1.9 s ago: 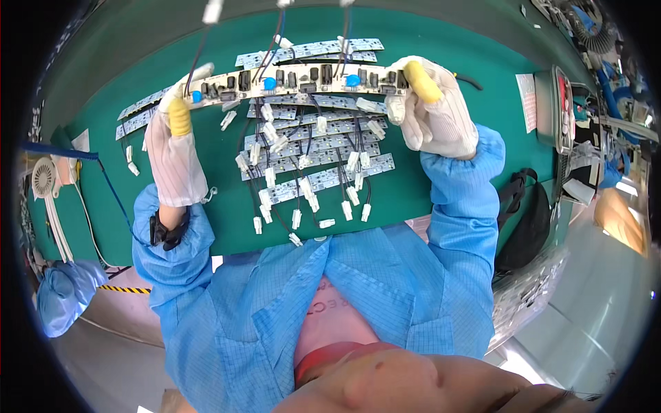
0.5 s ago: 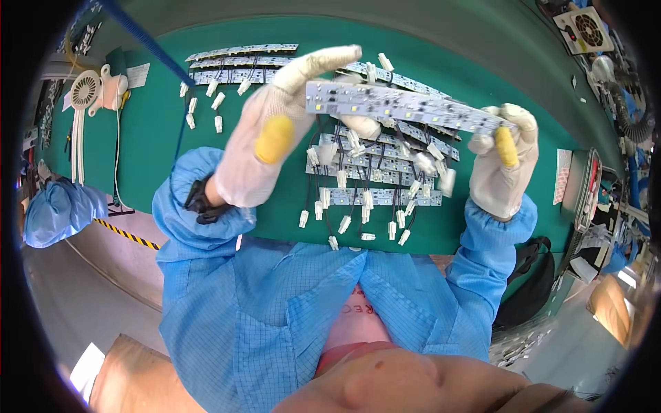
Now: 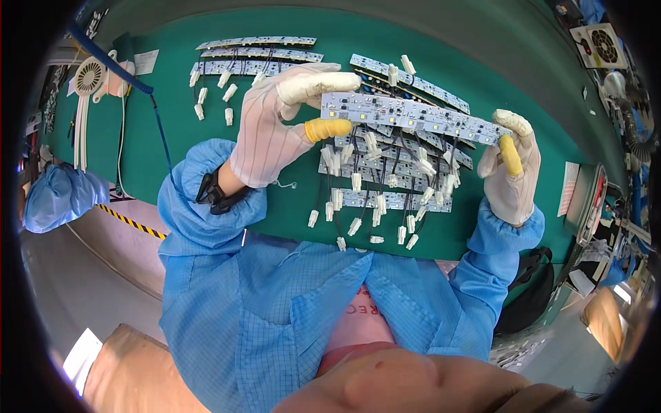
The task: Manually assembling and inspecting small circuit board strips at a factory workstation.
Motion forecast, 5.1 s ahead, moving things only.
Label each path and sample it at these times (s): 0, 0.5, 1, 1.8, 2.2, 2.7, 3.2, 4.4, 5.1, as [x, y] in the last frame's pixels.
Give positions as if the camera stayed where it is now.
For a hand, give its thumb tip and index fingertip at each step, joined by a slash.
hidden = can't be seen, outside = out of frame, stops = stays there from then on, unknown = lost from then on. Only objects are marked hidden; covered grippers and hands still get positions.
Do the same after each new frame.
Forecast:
long LED circuit board strip: [418, 116] [413, 116] [400, 112] [398, 107] [409, 103] [403, 107] [397, 100] [400, 105] [263, 31]
left hand: [351, 139]/[351, 85] [336, 119]/[340, 68] [307, 95]/[307, 54] [321, 102]/[321, 55] [326, 81]/[319, 46] [321, 132]/[333, 66] [313, 65]/[316, 36] [296, 71]/[323, 64] [202, 33]/[213, 22]
right hand: [514, 138]/[494, 116] [516, 150]/[502, 121] [500, 164]/[498, 132] [508, 148]/[494, 116] [506, 166]/[498, 125] [506, 140]/[487, 112] [501, 166]/[487, 123] [495, 142]/[480, 143] [463, 105]/[463, 90]

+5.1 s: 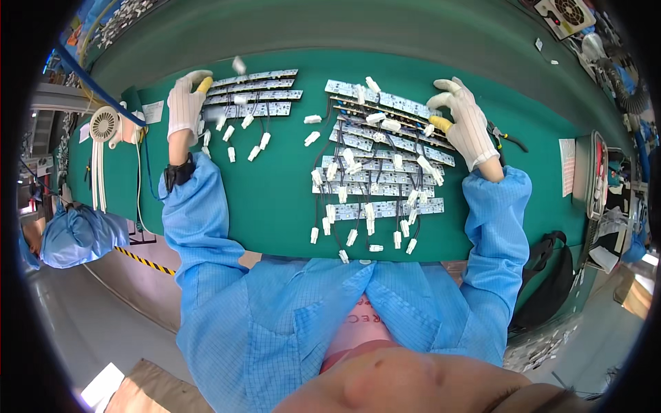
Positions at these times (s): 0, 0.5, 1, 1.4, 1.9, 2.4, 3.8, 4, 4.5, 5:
long LED circuit board strip: [384, 99] [372, 123] [376, 125] [377, 122] [376, 121] [372, 118] [368, 123] [365, 119] [372, 116] [372, 116]
left hand: [199, 85]/[206, 74] [291, 137]/[314, 88] [307, 151]/[307, 105] [297, 128]/[292, 91] [282, 111]/[295, 88] [286, 124]/[277, 91] [281, 102]/[282, 81] [279, 101]/[278, 82] [290, 117]/[293, 108] [273, 108]/[285, 92]
right hand: [438, 109]/[434, 95] [472, 125]/[470, 107] [474, 124]/[460, 105] [469, 139]/[462, 114] [465, 150]/[455, 112] [468, 133]/[452, 108] [463, 161]/[438, 116] [464, 149]/[440, 111] [474, 127]/[446, 120] [475, 136]/[445, 122]

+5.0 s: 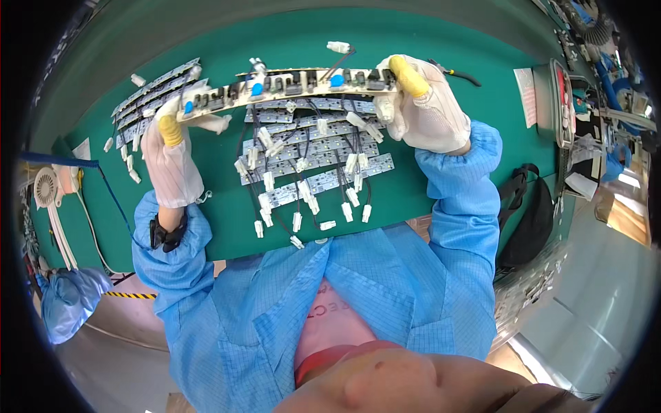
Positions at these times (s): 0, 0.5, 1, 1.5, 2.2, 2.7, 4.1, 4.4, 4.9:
long LED circuit board strip: [287, 84] [257, 77] [161, 84] stops
long LED circuit board strip: [299, 71] [299, 71] [299, 71] [317, 66] [311, 99] [316, 94] [290, 92] [292, 94] [300, 84]
left hand: [179, 110]/[191, 86] [157, 90]/[164, 75] [121, 70]/[125, 45] [126, 86]/[111, 60] [250, 147]/[245, 102] [237, 146]/[228, 100] [198, 122]/[187, 84] [204, 139]/[193, 91] [205, 101]/[196, 73]
right hand: [416, 80]/[377, 71] [395, 97]/[369, 54] [406, 65]/[373, 48] [377, 60]/[369, 53] [398, 72]/[384, 59] [416, 72]/[395, 53] [417, 94]/[388, 60] [406, 75]/[382, 54] [393, 102]/[376, 62]

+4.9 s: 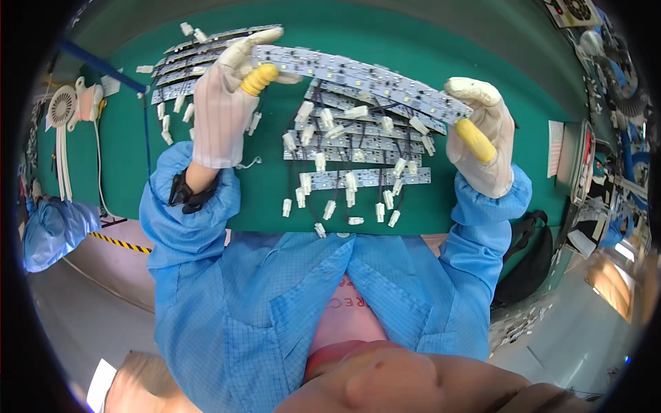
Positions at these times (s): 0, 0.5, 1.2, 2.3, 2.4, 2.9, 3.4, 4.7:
long LED circuit board strip: [367, 77] [363, 79] [361, 84] [362, 82] [365, 76] [365, 77] [219, 25] [219, 25]
short LED circuit board: outside outside outside outside outside outside outside [358, 130]
left hand: [279, 62]/[273, 33] [282, 92]/[288, 45] [263, 55]/[262, 37] [261, 64]/[273, 45] [259, 53]/[275, 31] [253, 60]/[276, 40] [158, 33]/[165, 11] [367, 159]/[375, 102]
right hand: [461, 122]/[451, 81] [468, 96]/[452, 73] [467, 148]/[442, 89] [455, 125]/[453, 105] [445, 107]/[447, 101] [460, 113]/[453, 76] [458, 61]/[446, 44] [373, 161]/[385, 117]

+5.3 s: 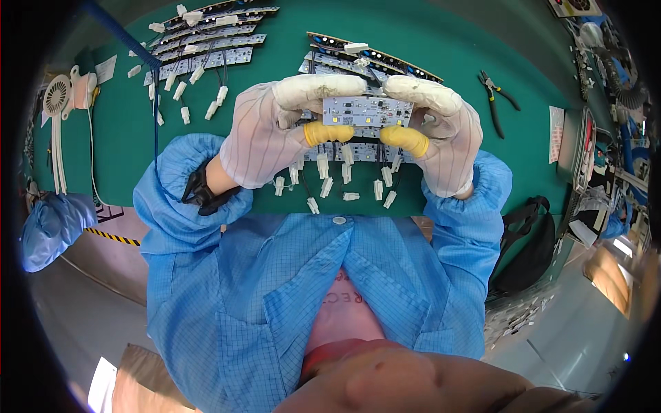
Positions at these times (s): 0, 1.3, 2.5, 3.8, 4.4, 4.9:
left hand: [344, 137]/[350, 87] [338, 150]/[346, 85] [335, 128]/[338, 76] [328, 139]/[328, 75] [325, 142]/[324, 77] [324, 145]/[324, 79]
right hand: [375, 138]/[394, 85] [371, 138]/[392, 83] [375, 137]/[396, 80] [372, 141]/[389, 92] [371, 146]/[388, 93] [372, 153]/[390, 95]

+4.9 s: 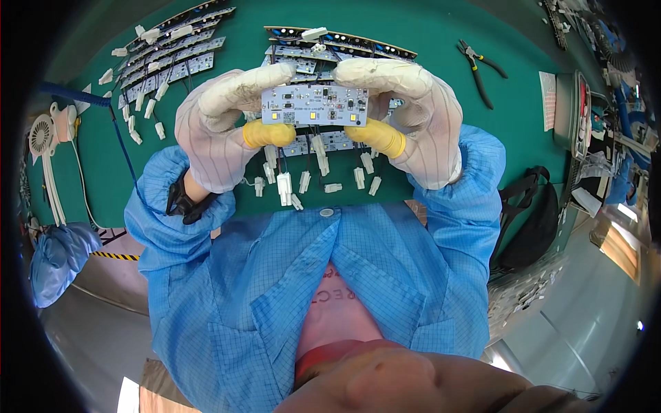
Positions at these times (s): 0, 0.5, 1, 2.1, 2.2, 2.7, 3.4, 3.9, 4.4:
long LED circuit board strip: [174, 34] [174, 34] [174, 34] [174, 34] [174, 34] [174, 34] [174, 34] outside outside
long LED circuit board strip: [182, 24] [182, 24] [182, 24] [182, 24] [182, 24] [182, 24] [182, 24] outside outside
long LED circuit board strip: [174, 18] [174, 18] [174, 18] [174, 18] [174, 18] [174, 18] [174, 18] outside outside
stack of LED circuit board strips: [170, 58] [170, 58] [170, 58] [170, 58] [170, 58] [170, 58] [170, 58] [173, 8] outside
left hand: [290, 142]/[279, 73] [291, 135]/[281, 70] [291, 132]/[280, 70] [266, 110]/[277, 78] [263, 107]/[273, 80] [281, 94]/[285, 108] [138, 31]/[141, 1] [159, 41]/[142, 4] unknown
right hand: [340, 143]/[349, 78] [344, 145]/[352, 77] [342, 134]/[352, 75] [372, 97]/[356, 107] [376, 105]/[358, 109] [355, 93]/[353, 109] [429, 60]/[414, 50] [429, 93]/[428, 84] [410, 89]/[412, 65]

